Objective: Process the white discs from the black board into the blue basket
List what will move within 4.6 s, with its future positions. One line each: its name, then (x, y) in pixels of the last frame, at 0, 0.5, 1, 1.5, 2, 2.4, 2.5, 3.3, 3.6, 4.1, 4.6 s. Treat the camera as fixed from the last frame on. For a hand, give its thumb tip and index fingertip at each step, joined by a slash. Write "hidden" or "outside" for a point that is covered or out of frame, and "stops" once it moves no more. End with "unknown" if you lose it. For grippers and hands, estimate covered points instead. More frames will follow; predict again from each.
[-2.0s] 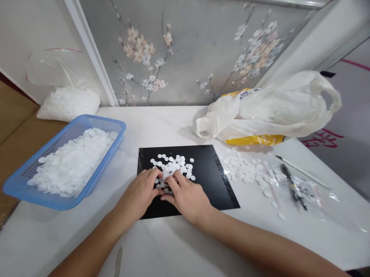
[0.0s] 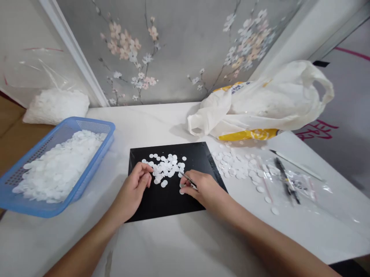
small metal thread snips: (190, 182) (184, 185) (194, 167) (193, 176) (191, 172) (195, 171) (194, 174) (185, 180) (175, 188) (176, 188) (181, 183)
left hand: (152, 174)/(154, 177) (164, 186)/(161, 189) (152, 173)/(152, 175) (162, 186)/(161, 190) (162, 196)/(166, 186) (160, 192)/(158, 191) (159, 191)/(158, 192) (159, 184)/(163, 183) (158, 190)/(155, 190) (155, 195)/(152, 193) (160, 180)/(164, 186)
right hand: (184, 186)/(184, 188) (183, 190)/(186, 192) (187, 172)/(189, 173) (183, 181)/(186, 183) (184, 174)/(182, 177) (185, 176)/(190, 179) (184, 179)/(188, 181) (177, 183)/(177, 184) (167, 193)/(169, 193) (169, 195)/(168, 190) (170, 192)/(173, 194)

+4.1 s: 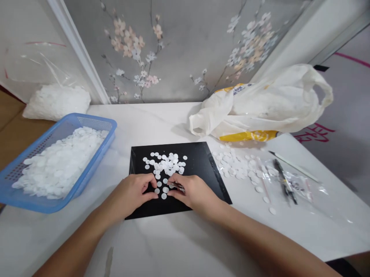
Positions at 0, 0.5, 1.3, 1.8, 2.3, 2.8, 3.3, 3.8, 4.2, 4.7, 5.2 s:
small metal thread snips: (177, 186) (183, 181) (200, 161) (191, 168) (200, 170) (197, 175) (192, 174) (196, 172) (195, 170) (189, 164) (203, 156)
left hand: (156, 192)/(153, 191) (162, 178)/(166, 184) (167, 178)/(161, 189) (140, 174)/(133, 184) (157, 176)/(155, 177) (157, 178)/(155, 183) (157, 180)/(160, 178) (141, 169)/(134, 172) (138, 167)/(134, 176) (156, 173)/(156, 173) (158, 175)/(159, 180)
right hand: (170, 193)/(169, 188) (171, 190)/(174, 192) (188, 160)/(185, 167) (183, 170)/(184, 170) (188, 175)/(192, 176) (188, 181)/(192, 183) (186, 177)/(188, 179) (188, 181)/(188, 181) (190, 175)/(191, 176) (183, 168)/(182, 171) (194, 163)/(196, 167)

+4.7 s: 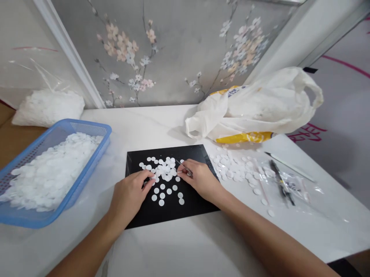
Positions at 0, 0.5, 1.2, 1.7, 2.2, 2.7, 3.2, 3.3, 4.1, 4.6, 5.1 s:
small metal thread snips: (186, 169) (200, 161) (189, 175) (192, 176) (178, 177) (166, 192) (165, 192) (165, 192) (204, 164) (188, 164) (194, 157)
left hand: (153, 180)/(153, 179) (154, 182)/(156, 187) (169, 192)/(170, 186) (169, 191)/(163, 196) (162, 187)/(164, 192) (164, 190)/(164, 196) (164, 191)/(165, 197) (164, 191)/(165, 197) (148, 175)/(147, 188) (138, 168)/(140, 168) (145, 177)/(145, 183)
right hand: (180, 173)/(180, 176) (192, 168)/(194, 173) (179, 189)/(183, 188) (178, 182)/(176, 184) (178, 179)/(168, 180) (174, 196)/(161, 184) (174, 197)/(161, 185) (173, 197)/(161, 185) (192, 162)/(192, 170) (183, 164)/(179, 164) (189, 165)/(189, 164)

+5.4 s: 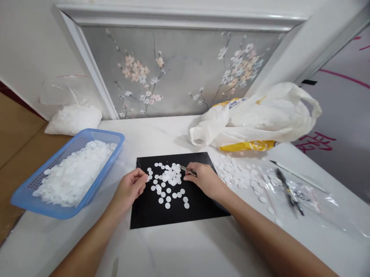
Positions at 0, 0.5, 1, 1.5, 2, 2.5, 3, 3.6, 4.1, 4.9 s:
small metal thread snips: (188, 171) (193, 169) (193, 176) (199, 165) (183, 182) (190, 182) (189, 172) (184, 188) (184, 193) (89, 132)
left hand: (149, 176)/(144, 185) (161, 178)/(164, 177) (165, 190)/(165, 196) (157, 188)/(164, 190) (159, 184)/(165, 181) (167, 193)/(173, 191) (169, 196)/(172, 198) (166, 192)/(170, 194) (176, 202)/(175, 210) (50, 152)/(63, 146)
right hand: (185, 176)/(188, 177) (188, 173)/(187, 174) (186, 179)/(189, 183) (196, 178)/(193, 175) (178, 185)/(178, 188) (183, 184)/(181, 187) (187, 180)/(190, 182) (179, 190)/(173, 191) (172, 198)/(180, 200) (87, 140)/(87, 151)

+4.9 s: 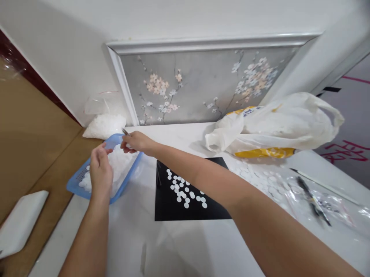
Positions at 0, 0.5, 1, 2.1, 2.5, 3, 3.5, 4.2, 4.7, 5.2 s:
small metal thread snips: (126, 134) (176, 129) (215, 191) (209, 172) (217, 184) (201, 163) (250, 167) (206, 172) (209, 174) (211, 174)
pile of white discs: (185, 189) (185, 189) (190, 183) (188, 190) (189, 189) (189, 189) (193, 188) (196, 187) stops
left hand: (101, 148)/(107, 144) (139, 157)/(143, 150) (202, 187)/(202, 166) (195, 168)/(194, 153) (192, 158)/(196, 160) (174, 164)/(179, 161) (191, 188)/(192, 169) (186, 180)/(190, 182) (194, 183)/(194, 189) (195, 176)/(194, 183)
right hand: (124, 140)/(125, 149) (171, 135)/(167, 139) (220, 182)/(204, 169) (215, 172)/(203, 160) (227, 182)/(207, 169) (198, 165)/(196, 165) (244, 169)/(246, 173) (201, 179)/(204, 179) (206, 176)/(204, 178) (201, 179)/(204, 185)

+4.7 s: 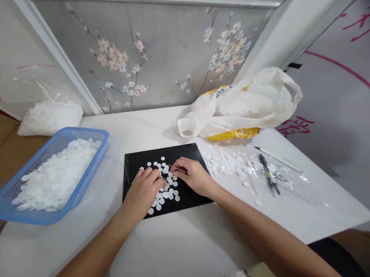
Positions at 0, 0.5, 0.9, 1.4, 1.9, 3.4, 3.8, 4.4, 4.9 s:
small metal thread snips: (178, 169) (177, 171) (180, 168) (168, 174) (163, 182) (164, 180) (207, 147) (188, 171) (175, 183)
white disc: hidden (167, 179) (167, 179) (158, 180) (158, 182) (158, 186) hidden hidden hidden
left hand: (163, 181)/(164, 186) (161, 176)/(161, 183) (138, 165)/(135, 160) (160, 177)/(162, 179) (159, 181)/(163, 185) (161, 184)/(164, 186) (145, 171)/(146, 177) (151, 178)/(155, 179) (164, 185)/(166, 189)
right hand: (174, 171)/(173, 174) (166, 179)/(171, 184) (168, 178)/(173, 184) (168, 175)/(163, 178) (168, 185)/(159, 175) (171, 179)/(162, 173) (201, 146)/(199, 147) (180, 173)/(180, 175) (169, 188)/(170, 187)

